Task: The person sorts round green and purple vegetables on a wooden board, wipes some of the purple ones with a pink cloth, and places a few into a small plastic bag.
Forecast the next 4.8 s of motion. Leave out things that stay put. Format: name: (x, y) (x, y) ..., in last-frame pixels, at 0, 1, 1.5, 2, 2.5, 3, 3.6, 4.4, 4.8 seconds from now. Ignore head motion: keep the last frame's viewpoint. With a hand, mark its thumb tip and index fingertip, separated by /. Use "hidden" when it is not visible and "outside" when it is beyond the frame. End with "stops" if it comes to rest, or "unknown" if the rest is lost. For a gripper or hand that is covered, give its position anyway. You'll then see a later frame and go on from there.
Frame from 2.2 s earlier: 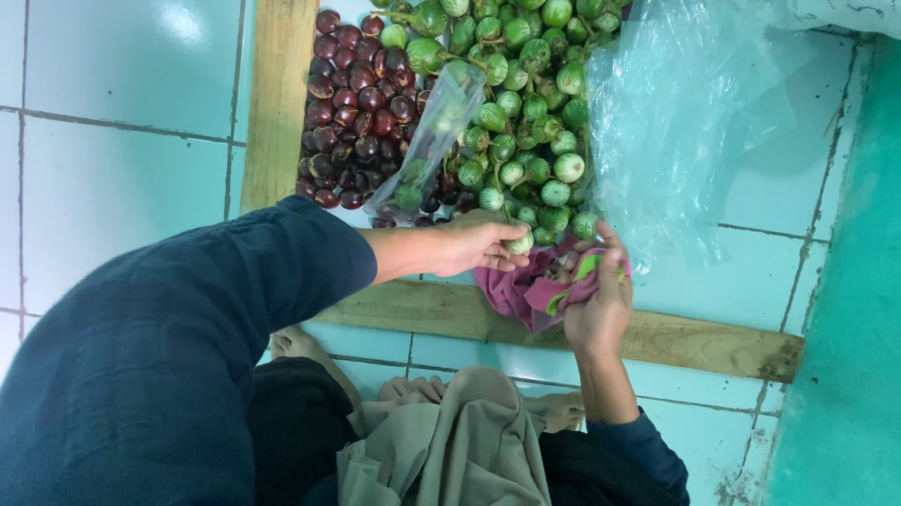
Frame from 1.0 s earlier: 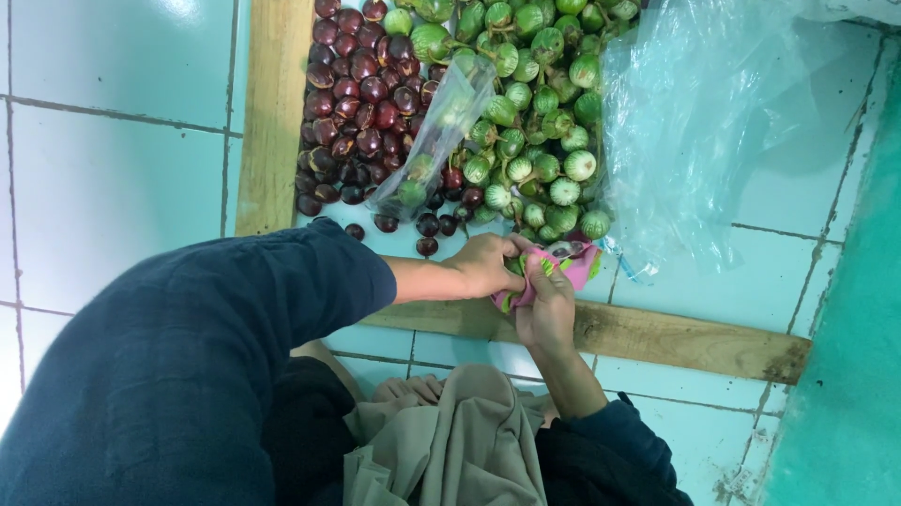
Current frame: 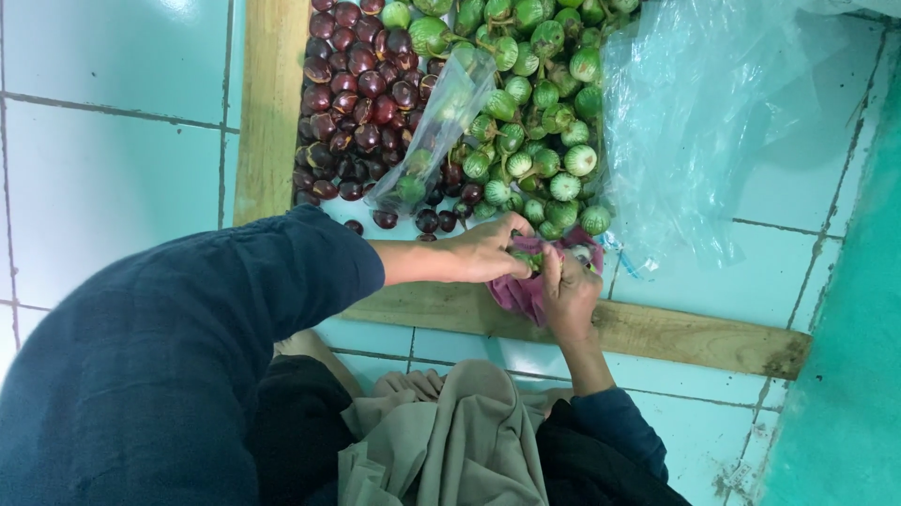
round green eggplant: (528, 260) (520, 256) (525, 227) (537, 153) (489, 65) hidden hidden (457, 173) (478, 184)
pink cloth with green trim: (542, 278) (536, 281) (517, 279) (508, 280) stops
small clear plastic bag of eggplants: (435, 132) (435, 132) (435, 132) (435, 132) (419, 132) (366, 168) (284, 68) (402, 140) (435, 175)
left hand: (530, 279)/(528, 239) (528, 242)/(525, 262) (539, 238)/(532, 216) (552, 183)/(561, 93) (449, 93)/(456, 103) (410, 137)/(396, 134) (334, 49)/(330, 58) (348, 232)/(436, 114) (449, 207)/(438, 197)
right hand: (547, 249)/(552, 282) (588, 257)/(583, 231) (541, 249)/(549, 239) (560, 134)/(543, 149) (498, 37)/(512, 58) (410, 101)/(416, 115) (464, 55)/outside (493, 114)/(466, 131) (442, 183)/(479, 116)

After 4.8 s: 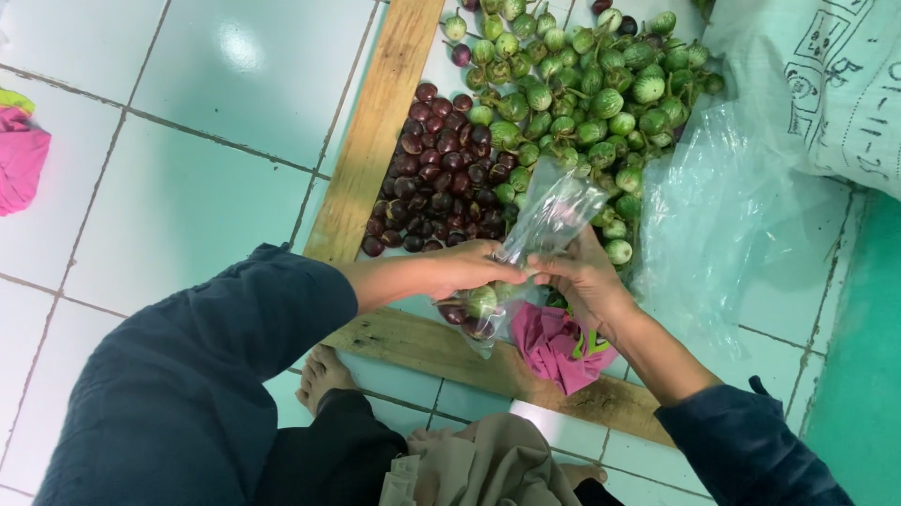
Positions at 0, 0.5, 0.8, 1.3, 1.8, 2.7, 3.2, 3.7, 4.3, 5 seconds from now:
small clear plastic bag of eggplants: (524, 250) (535, 275) (526, 281) (542, 243) (582, 248) (580, 243) (565, 287) (575, 255) (581, 257) (570, 242)
left hand: (521, 278)/(503, 268) (545, 309)/(538, 291) (553, 316)/(527, 284) (538, 298)/(526, 262) (534, 321)/(545, 257) (553, 282)/(545, 281) (547, 306)/(556, 294) (548, 298)/(571, 266) (542, 291)/(560, 284) (547, 291)/(560, 285)
right hand: (531, 257)/(559, 210) (559, 245)/(595, 217) (538, 261)/(570, 230) (580, 240)/(579, 234) (598, 220)/(585, 222) (576, 244)/(579, 245) (579, 266)/(575, 243) (605, 249)/(594, 243) (634, 229)/(623, 226) (638, 195)/(618, 195)

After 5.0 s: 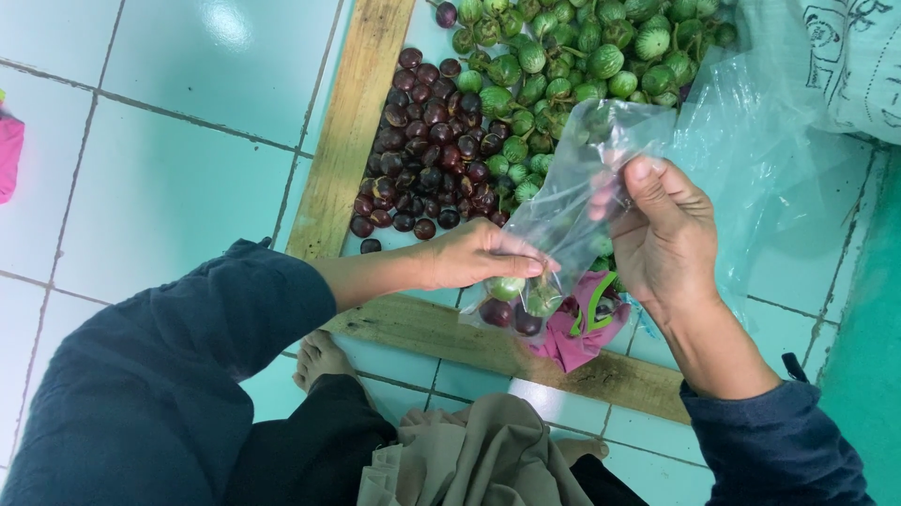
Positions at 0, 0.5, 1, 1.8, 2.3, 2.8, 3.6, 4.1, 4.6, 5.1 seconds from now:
small clear plastic bag of eggplants: (560, 222) (537, 207) (526, 221) (525, 230) (528, 254) (527, 206) (466, 173) (463, 167) stops
left hand: (540, 273)/(555, 265) (512, 219)/(527, 216) (507, 201)/(525, 205) (511, 253)/(532, 257) (513, 266)/(537, 259) (507, 236)/(528, 237) (450, 206)/(465, 189) (448, 227)/(458, 226) (436, 204)/(433, 175) (444, 230)/(452, 203)
right hand: (636, 166)/(613, 167) (593, 186)/(574, 178) (533, 250)/(575, 193) (537, 230)/(543, 221) (529, 235)/(531, 243) (558, 221)/(554, 208) (480, 230)/(474, 223) (493, 227)/(486, 226) (498, 212)/(509, 194) (486, 229)/(486, 204)

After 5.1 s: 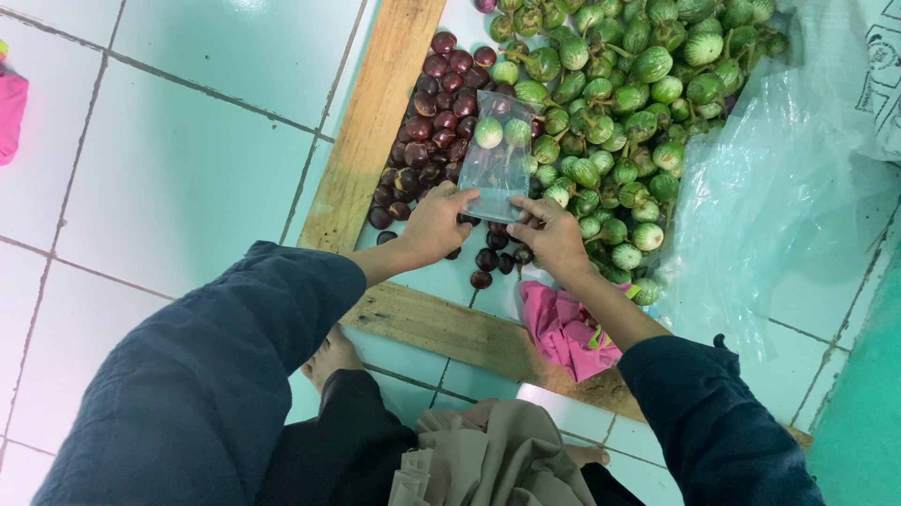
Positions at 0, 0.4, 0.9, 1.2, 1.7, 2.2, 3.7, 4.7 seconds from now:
small clear plastic bag of eggplants: (498, 156) (499, 153) (505, 164) (505, 165) (505, 164) (507, 166) (508, 176) (536, 151)
left hand: (468, 221)/(478, 194) (469, 211)/(471, 203) (477, 203)/(479, 205) (475, 202)/(485, 192) (492, 211)/(489, 206) (491, 198)/(496, 192) (484, 195)/(494, 189) (492, 147)/(490, 147)
right hand: (512, 225)/(514, 199) (520, 217)/(513, 209) (532, 208)/(529, 218) (531, 211)/(539, 194) (514, 213)/(515, 208) (523, 203)/(521, 196) (526, 199)/(527, 194) (568, 159)/(573, 163)

